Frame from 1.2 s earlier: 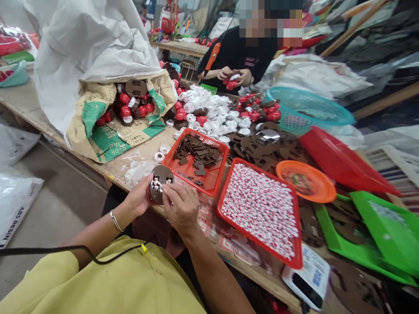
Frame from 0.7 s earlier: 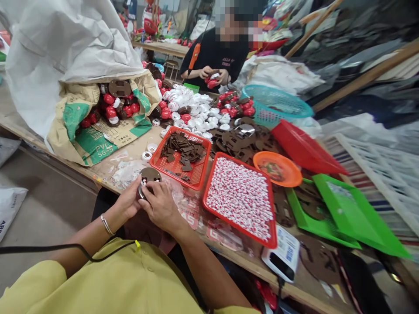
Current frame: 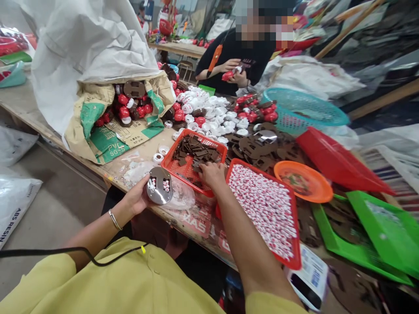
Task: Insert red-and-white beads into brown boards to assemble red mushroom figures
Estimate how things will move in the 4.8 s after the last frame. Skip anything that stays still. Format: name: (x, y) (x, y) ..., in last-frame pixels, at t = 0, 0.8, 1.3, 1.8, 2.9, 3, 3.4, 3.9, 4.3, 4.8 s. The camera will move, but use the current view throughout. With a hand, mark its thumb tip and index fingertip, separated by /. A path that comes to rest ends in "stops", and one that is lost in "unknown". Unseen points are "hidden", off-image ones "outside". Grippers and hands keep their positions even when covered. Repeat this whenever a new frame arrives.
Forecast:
red toy figure with round brown base: (160, 186) (168, 185) (165, 187) (159, 188) (152, 188) (155, 188) (158, 190) (160, 190) stops
small brown cover plate: (198, 168) (166, 183) (162, 183) (154, 185) (147, 185) (150, 185) (153, 187) (154, 187) stops
small brown cover plate: hidden hidden hidden hidden (197, 177) (197, 185) (181, 191) (177, 193) (170, 190) (169, 190)
left hand: (150, 175)/(158, 177) (159, 179)/(162, 181) (158, 178)/(158, 178) (159, 185)/(155, 176) (153, 184)/(150, 178) (155, 185)/(153, 179) (159, 187)/(156, 180) (160, 186)/(157, 179) stops
right hand: (200, 171)/(200, 168) (163, 192)/(160, 191) (168, 198)/(161, 188) (212, 192)/(206, 190) (193, 179)/(196, 167) (192, 188)/(196, 177) (183, 193)/(186, 187) (180, 194)/(183, 191) (173, 196)/(171, 193) (170, 196)/(167, 191)

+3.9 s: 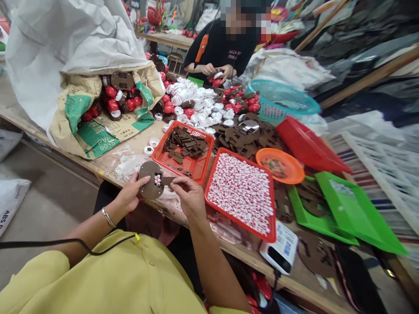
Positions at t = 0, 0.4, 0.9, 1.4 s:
right hand: (170, 182)/(173, 180) (164, 185)/(162, 182) (161, 185)/(158, 180) (184, 179)/(176, 168)

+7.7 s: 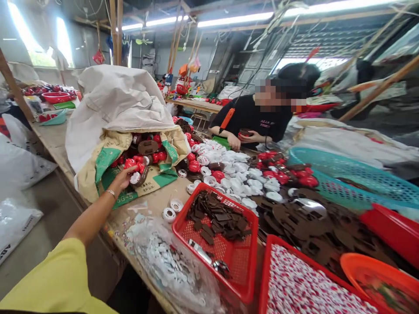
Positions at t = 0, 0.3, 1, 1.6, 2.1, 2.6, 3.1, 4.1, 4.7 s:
red toy figure with round brown base: (136, 171) (147, 235) (156, 299) (148, 283) (150, 296) outside (167, 312) (155, 302) (154, 297)
handful of red-and-white beads: hidden hidden hidden outside outside outside outside (166, 303) (164, 292)
left hand: (137, 166)/(136, 164) (137, 226)/(150, 222) (159, 298)/(160, 287) (150, 273)/(154, 265) (154, 284)/(158, 277) (176, 298)/(175, 287) (171, 291)/(175, 294) (154, 276)/(161, 280) (156, 275)/(163, 282)

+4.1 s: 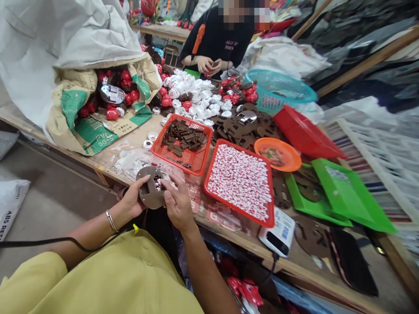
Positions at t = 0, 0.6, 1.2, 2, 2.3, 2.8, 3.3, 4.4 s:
red toy figure with round brown base: (152, 188) (151, 187) (155, 188) (152, 185) (140, 182) (136, 173) (140, 180) (145, 188)
handful of red-and-white beads: (159, 184) (158, 183) (162, 185) (151, 181) (147, 179) (143, 170) (147, 178) hidden
small brown cover plate: hidden hidden hidden hidden hidden (177, 147) (164, 173) (153, 188)
left hand: (149, 177)/(155, 178) (150, 176)/(156, 179) (155, 179)/(159, 181) (156, 184)/(156, 179) (141, 174)/(143, 172) (135, 170)/(139, 169) (139, 170)/(144, 169) (147, 177)/(150, 173)
right hand: (168, 192)/(162, 180) (173, 191)/(164, 179) (174, 192)/(166, 179) (161, 193)/(157, 178) (194, 157)/(188, 154) (179, 154)/(175, 152) (167, 177)/(166, 168) (155, 183)/(149, 183)

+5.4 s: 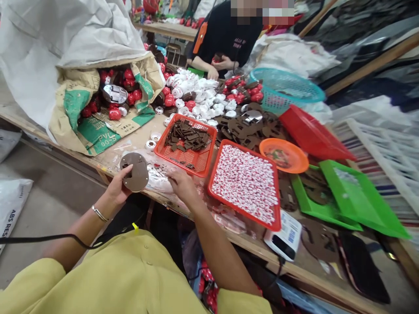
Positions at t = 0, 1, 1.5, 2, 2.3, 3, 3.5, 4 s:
red toy figure with round brown base: (134, 172) (147, 173) (146, 174) (145, 175) (141, 181) (156, 190) (160, 191) (163, 186)
small brown cover plate: (141, 173) hidden hidden hidden (147, 182) (162, 193) (167, 193) hidden
handful of red-and-white beads: hidden hidden hidden hidden hidden (249, 183) (239, 181) (166, 180)
left hand: (132, 166)/(137, 164) (136, 165)/(148, 173) (136, 166)/(147, 170) (135, 165)/(146, 167) (133, 167)/(142, 167) (151, 175)/(160, 178) (155, 176)/(162, 180) (157, 170)/(166, 178)
right hand: (169, 176)/(164, 176) (143, 182)/(137, 181) (141, 184)/(137, 188) (143, 184)/(139, 183) (222, 172)/(219, 165) (243, 180)/(241, 179) (236, 169)/(240, 169) (173, 181)/(167, 178)

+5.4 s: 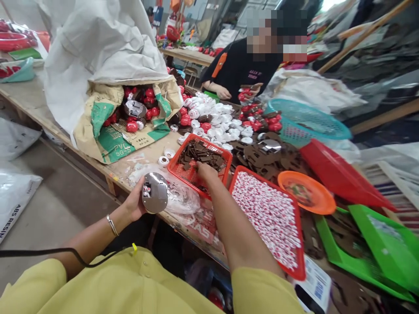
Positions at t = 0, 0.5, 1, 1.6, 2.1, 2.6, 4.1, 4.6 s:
red toy figure with round brown base: (155, 193) (155, 196) (156, 195) (163, 213) (162, 214) (162, 213) hidden hidden
small brown cover plate: hidden (195, 166) (197, 165) (163, 201) (160, 207) (160, 206) hidden hidden
left hand: (144, 177)/(158, 182) (146, 180)/(159, 186) (147, 179)/(160, 184) (161, 189)/(170, 200) (161, 189)/(171, 200) (162, 189)/(169, 194) (140, 125)/(131, 125) (144, 132)/(134, 127)
right hand: (197, 171)/(197, 167) (196, 170)/(195, 167) (196, 167)/(195, 165) (168, 205)/(164, 201) (161, 205)/(163, 202) (161, 204)/(163, 205) unknown

